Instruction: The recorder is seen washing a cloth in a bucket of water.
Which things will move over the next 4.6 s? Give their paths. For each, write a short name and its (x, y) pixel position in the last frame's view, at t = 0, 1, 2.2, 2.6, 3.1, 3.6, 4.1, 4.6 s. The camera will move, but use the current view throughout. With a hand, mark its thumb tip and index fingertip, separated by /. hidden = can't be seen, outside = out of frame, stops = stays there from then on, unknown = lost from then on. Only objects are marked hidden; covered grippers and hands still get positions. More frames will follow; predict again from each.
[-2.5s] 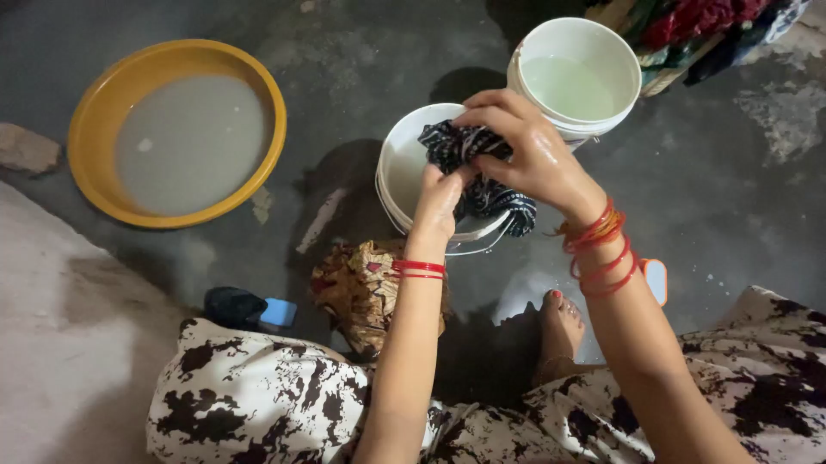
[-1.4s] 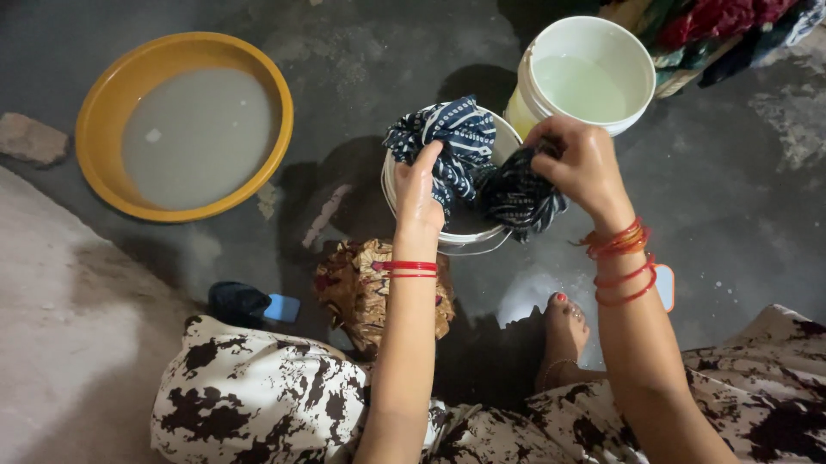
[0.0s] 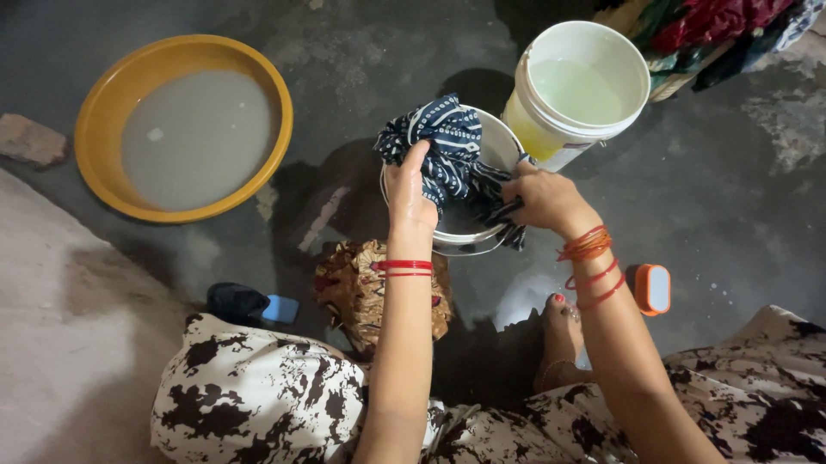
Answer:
navy cloth with white patterns: (449, 160) (442, 142) (461, 166) (454, 191) (445, 200) (435, 182) stops
left hand: (424, 141)/(417, 123) (416, 131)/(423, 118) (460, 180)/(420, 150) (452, 225)/(434, 183) (435, 206)/(426, 197) (427, 215)/(418, 195) (426, 211)/(421, 188) (420, 205)/(420, 155)
right hand: (514, 217)/(510, 204) (458, 212)/(453, 152) (498, 164)/(481, 137) (465, 194)/(444, 181) (457, 186)/(452, 179) (449, 188)/(430, 171) (447, 187)/(443, 189) (441, 182)/(420, 165)

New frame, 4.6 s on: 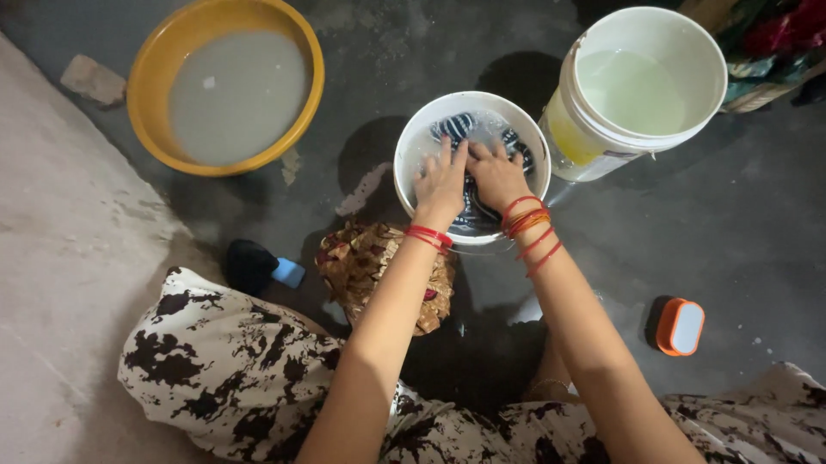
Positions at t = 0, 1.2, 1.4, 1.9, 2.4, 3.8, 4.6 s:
navy cloth with white patterns: (472, 178) (474, 203) (474, 211) (474, 191) (475, 217) (473, 182) (483, 166)
left hand: (454, 194)/(464, 142) (454, 201)/(451, 168) (452, 199)/(451, 185) (459, 180)/(456, 144) (454, 202)/(453, 196) (468, 181)/(452, 137) (475, 166)/(455, 110)
right hand: (480, 174)/(462, 153) (479, 178)/(460, 164) (482, 183)/(484, 184) (487, 160)/(471, 142) (481, 182)/(480, 178) (487, 168)/(479, 138) (498, 149)/(494, 130)

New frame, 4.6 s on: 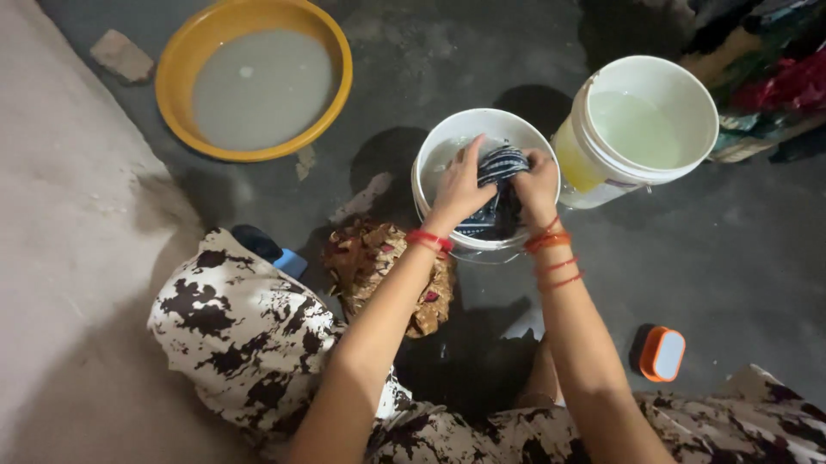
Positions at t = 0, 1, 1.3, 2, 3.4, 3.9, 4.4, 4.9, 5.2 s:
navy cloth with white patterns: (499, 187) (496, 171) (510, 141) (494, 127) (480, 134) (479, 135) (478, 136) (491, 127) (518, 142)
left hand: (493, 186)/(481, 132) (446, 121)/(491, 124) (450, 86)/(462, 90) (497, 110)/(476, 97) (481, 135)/(485, 117) (483, 134)/(487, 117) (480, 132)/(486, 119) (494, 116)/(502, 106) (512, 121)/(538, 119)
right hand: (514, 173)/(512, 155) (518, 180)/(518, 153) (550, 162)/(591, 116) (495, 161)/(559, 113) (480, 195)/(479, 182) (478, 198)/(477, 182) (478, 196)/(476, 181) (465, 187)/(516, 134) (447, 190)/(459, 170)

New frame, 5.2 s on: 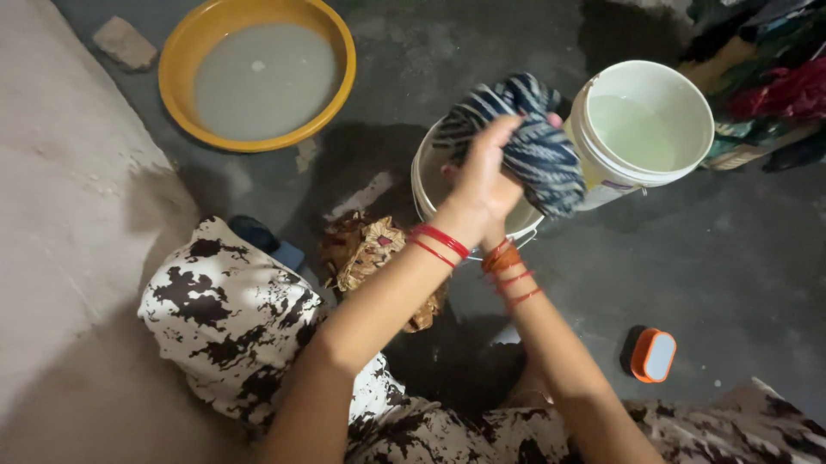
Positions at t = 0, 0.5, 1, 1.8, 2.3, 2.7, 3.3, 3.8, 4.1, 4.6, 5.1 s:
navy cloth with white patterns: (523, 139) (532, 166) (509, 155) (550, 152) (571, 149) (529, 171) (526, 174) (529, 174) (562, 164) (698, 132) (672, 136)
white bucket with blue label: (475, 184) (475, 184) (475, 184) (475, 184) (475, 184) (475, 184) (475, 184) (475, 184) (475, 184) (497, 184) (500, 161)
white bucket with yellow label: (639, 129) (639, 129) (639, 129) (639, 129) (639, 129) (639, 129) (639, 129) (639, 129) (639, 129) (639, 129) (673, 131)
left hand: (518, 115)/(543, 115) (553, 152)/(550, 152) (496, 183)/(481, 157) (496, 115)/(517, 122) (486, 92)/(533, 105) (484, 126)/(502, 122) (473, 136)/(499, 138) (476, 138)/(503, 140) (496, 128)/(505, 130) (542, 255)/(545, 208) (510, 243)/(512, 211)
right hand: (452, 187)/(464, 168) (538, 112)/(552, 88) (521, 155)/(516, 119) (549, 102)/(565, 88) (543, 128)/(552, 100) (518, 160)/(509, 141) (512, 175)/(502, 154) (516, 173)/(502, 151) (552, 157)/(539, 130) (691, 117)/(720, 95) (596, 143)/(633, 123)

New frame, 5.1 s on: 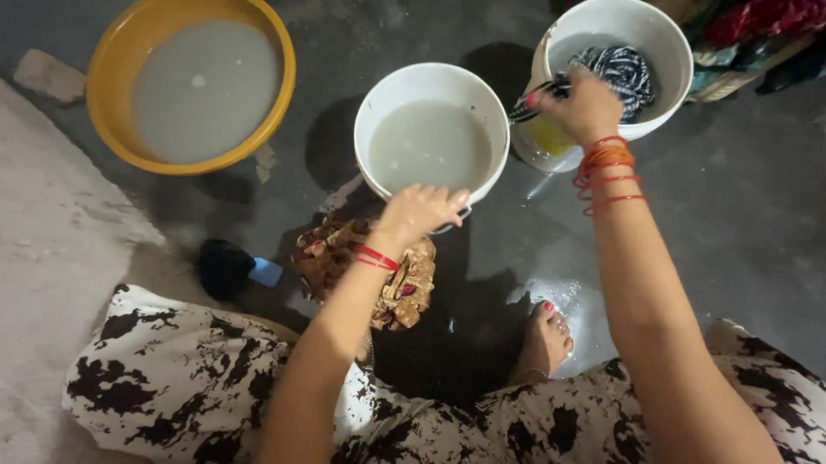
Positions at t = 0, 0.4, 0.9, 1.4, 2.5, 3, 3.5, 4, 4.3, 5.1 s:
navy cloth with white patterns: (610, 80) (589, 76) (589, 76) (471, 167) (457, 160) (451, 161) (448, 155) (473, 118) (465, 106) (448, 102)
white bucket with blue label: (432, 142) (395, 94) (378, 63) (330, 74) stops
white bucket with yellow label: (607, 77) (596, 83) (552, 144) (478, 174) (442, 173) stops
left hand: (461, 224)/(457, 190) (433, 161)/(421, 135) (406, 128)/(403, 82) (444, 174)/(446, 173) (433, 182)/(425, 175) (409, 194)/(366, 153) (400, 178)/(382, 197) (472, 179)/(446, 141) (419, 133)/(402, 118) (379, 56)/(376, 46)
right hand: (535, 99)/(569, 71) (559, 124)/(559, 109) (489, 174)/(495, 165) (428, 252)/(438, 235) (472, 194)/(476, 191) (490, 94)/(477, 100) (490, 88)/(477, 87) (517, 16)/(497, 20) outside (517, 81)/(532, 56)

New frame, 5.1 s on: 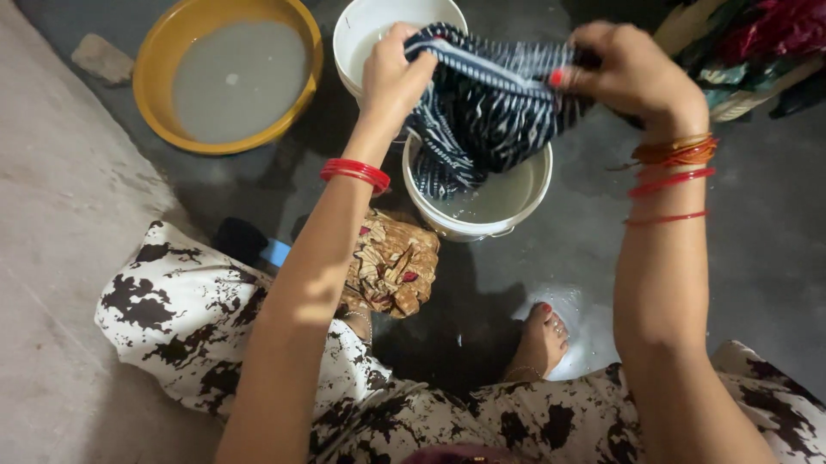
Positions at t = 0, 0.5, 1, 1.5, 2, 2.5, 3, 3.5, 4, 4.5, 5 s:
navy cloth with white patterns: (490, 106) (475, 125) (474, 151) (476, 163) (477, 142) (481, 125) (503, 113) (472, 182) (475, 178) (481, 176) (494, 206)
left hand: (429, 54)/(426, 46) (464, 179)/(460, 167) (463, 199)/(465, 182) (464, 150)/(455, 122) (526, 6)/outside outside/(456, 9) (454, 152)/(432, 137) (466, 221)/(458, 168) (463, 214)/(457, 200) (468, 206)/(457, 185) (483, 224)/(481, 214)
right hand: (557, 82)/(574, 59) (488, 147)/(476, 136) (485, 195)/(476, 185) (487, 122)/(484, 102) (480, 110)/(490, 41) (484, 175)/(479, 148) (552, 53)/(555, 13) (493, 204)/(473, 176) (480, 214)/(486, 197) (495, 208)/(477, 184) (500, 205)/(491, 189)

